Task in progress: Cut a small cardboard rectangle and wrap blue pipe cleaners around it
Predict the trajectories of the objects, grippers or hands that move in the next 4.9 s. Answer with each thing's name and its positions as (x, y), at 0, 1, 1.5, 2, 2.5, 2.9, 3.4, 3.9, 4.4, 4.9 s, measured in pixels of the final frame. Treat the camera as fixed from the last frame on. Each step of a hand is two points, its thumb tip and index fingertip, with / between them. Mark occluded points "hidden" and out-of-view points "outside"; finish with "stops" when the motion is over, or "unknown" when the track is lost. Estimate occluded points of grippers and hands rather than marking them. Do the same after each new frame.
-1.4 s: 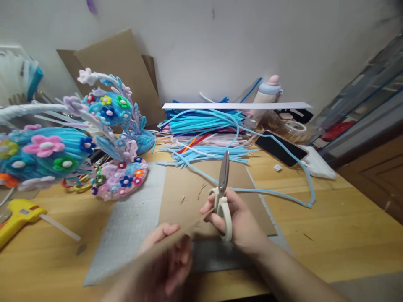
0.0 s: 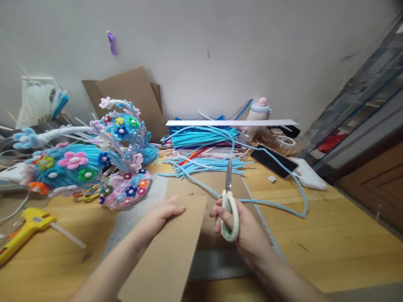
pale green scissors: (229, 201) (217, 216) (219, 240) (215, 242) (214, 241) (213, 240) (213, 239) (212, 241) (214, 235) (213, 236)
small brown cardboard rectangle: hidden (165, 216) (172, 188) (173, 191) (174, 194) (175, 194) (175, 195) (175, 196) (180, 200) (180, 202)
right hand: (216, 206)/(217, 206) (207, 227)/(208, 220) (224, 251)/(211, 251) (221, 268)/(212, 262) (218, 261)/(212, 260) (216, 259)/(211, 260) (210, 249)/(211, 262) (208, 250)/(210, 264) (214, 242)/(209, 256) (211, 243)/(210, 258)

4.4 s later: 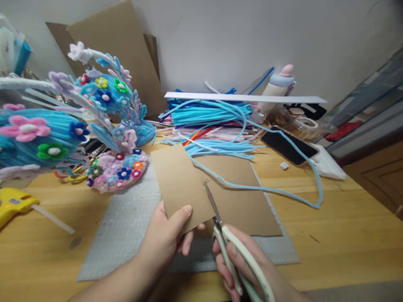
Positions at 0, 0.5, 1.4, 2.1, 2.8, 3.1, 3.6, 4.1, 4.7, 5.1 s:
pale green scissors: (222, 230) (221, 230) (226, 224) (254, 207) (277, 200) (276, 198) (253, 206) (212, 230) stops
small brown cardboard rectangle: (181, 188) (181, 190) (184, 189) (205, 205) (212, 202) (209, 207) (182, 181) (192, 190) (196, 193) (196, 192)
left hand: (194, 205)/(194, 213) (193, 204)/(192, 211) (196, 216)/(197, 216) (163, 198)/(181, 174) (175, 207)/(172, 179) (178, 200)/(163, 172) (169, 184)/(169, 186) (177, 189)/(179, 192) (179, 192)/(182, 197) (181, 193)/(180, 205)
right hand: (224, 241)/(215, 252) (220, 240)/(215, 253) (223, 228)/(219, 244) (250, 210)/(245, 219) (254, 202)/(257, 193) (254, 201)/(257, 194) (255, 215)/(234, 210) (207, 262)/(206, 252) (212, 257)/(209, 251) (212, 242)/(209, 253)

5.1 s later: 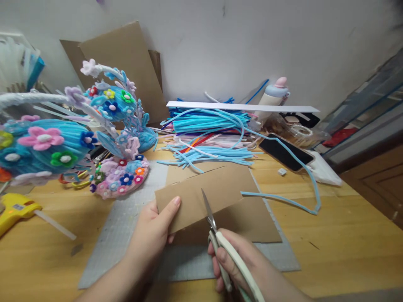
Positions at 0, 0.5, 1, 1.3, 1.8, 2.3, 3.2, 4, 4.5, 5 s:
pale green scissors: (216, 235) (216, 234) (216, 234) (216, 234) (227, 247) (261, 220) (219, 238) (219, 237) (217, 238) (219, 234)
small brown cardboard rectangle: (197, 198) (196, 197) (194, 197) (194, 197) (189, 222) (192, 212) (194, 199) (191, 199) (182, 202) (182, 202)
left hand: (183, 199)/(182, 211) (182, 197)/(184, 198) (182, 197)/(183, 202) (181, 196)/(182, 206) (165, 182)/(171, 177) (167, 186)/(164, 188) (185, 205)/(188, 215) stops
right hand: (214, 247)/(210, 258) (209, 242)/(214, 258) (205, 244)/(215, 257) (206, 242)/(215, 257) (223, 271)/(236, 273) (263, 236)/(266, 228) (223, 249)/(217, 267) (214, 247)/(214, 265) (213, 246)/(212, 264) (216, 238)/(213, 259)

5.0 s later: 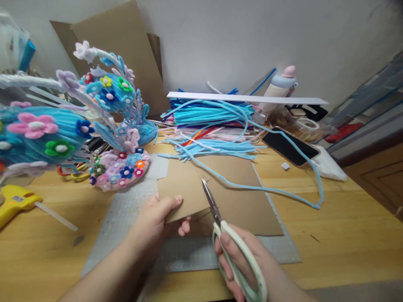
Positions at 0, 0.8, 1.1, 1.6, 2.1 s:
pale green scissors: (221, 226) (244, 190) (248, 182) (251, 189) (251, 189)
small brown cardboard rectangle: (183, 195) (190, 208) (164, 179) (242, 201) (234, 180)
brown cardboard offcut: (208, 201) (208, 201) (208, 201) (208, 201) (185, 211)
left hand: (186, 198)/(187, 207) (191, 190)/(192, 186) (166, 184)/(163, 177) (207, 194)/(197, 175) (199, 246)/(211, 212)
right hand: (219, 231)/(214, 251) (251, 197)/(250, 197) (255, 189)/(253, 184) (240, 192)/(232, 185) (237, 168)/(236, 166)

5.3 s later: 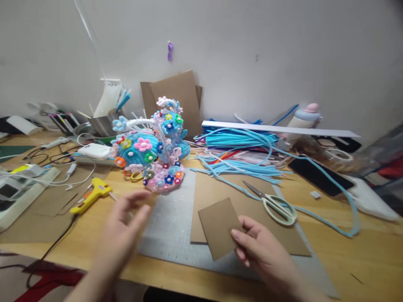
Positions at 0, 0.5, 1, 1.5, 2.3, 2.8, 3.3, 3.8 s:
pale green scissors: (269, 203) (269, 203) (269, 203) (269, 203) (269, 203) (269, 203) (269, 203) (258, 193)
small brown cardboard rectangle: (221, 227) (239, 201) (233, 198) (237, 214) (235, 219) (226, 199) (231, 236) (224, 215)
left hand: (167, 210)/(164, 198) (239, 197)/(233, 203) (229, 192)/(229, 196) (238, 208)/(230, 188) (236, 203)/(228, 197) (227, 192)/(216, 188) (238, 221)/(244, 214) (224, 200)/(224, 201)
right hand: (231, 230)/(230, 232) (254, 190)/(248, 192) (236, 203)/(228, 209) (245, 199)/(242, 204) (247, 199)/(250, 200) (250, 194)/(244, 203) (239, 225)/(242, 242) (261, 190)/(266, 202)

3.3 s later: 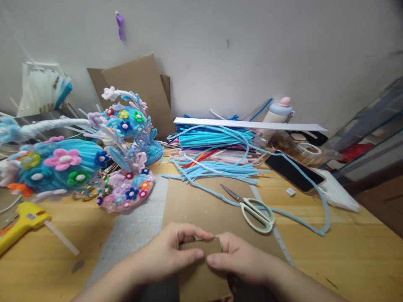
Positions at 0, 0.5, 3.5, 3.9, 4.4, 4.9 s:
pale green scissors: (249, 208) (236, 198) (277, 213) stops
small brown cardboard rectangle: (201, 268) (194, 237) (196, 247) stops
long light blue pipe cleaner: (296, 220) (296, 220) (180, 125) (274, 196) (299, 212) (327, 202)
left hand: (207, 255)/(215, 240) (193, 221)/(195, 220) (91, 194)/(136, 168) (251, 188)/(256, 177) (223, 246)/(220, 257) (205, 203)/(203, 204)
right hand: (207, 261)/(213, 279) (235, 202)/(242, 215) (232, 167)/(246, 173) (205, 272)/(208, 284) (247, 260)/(235, 259) (241, 200)/(233, 200)

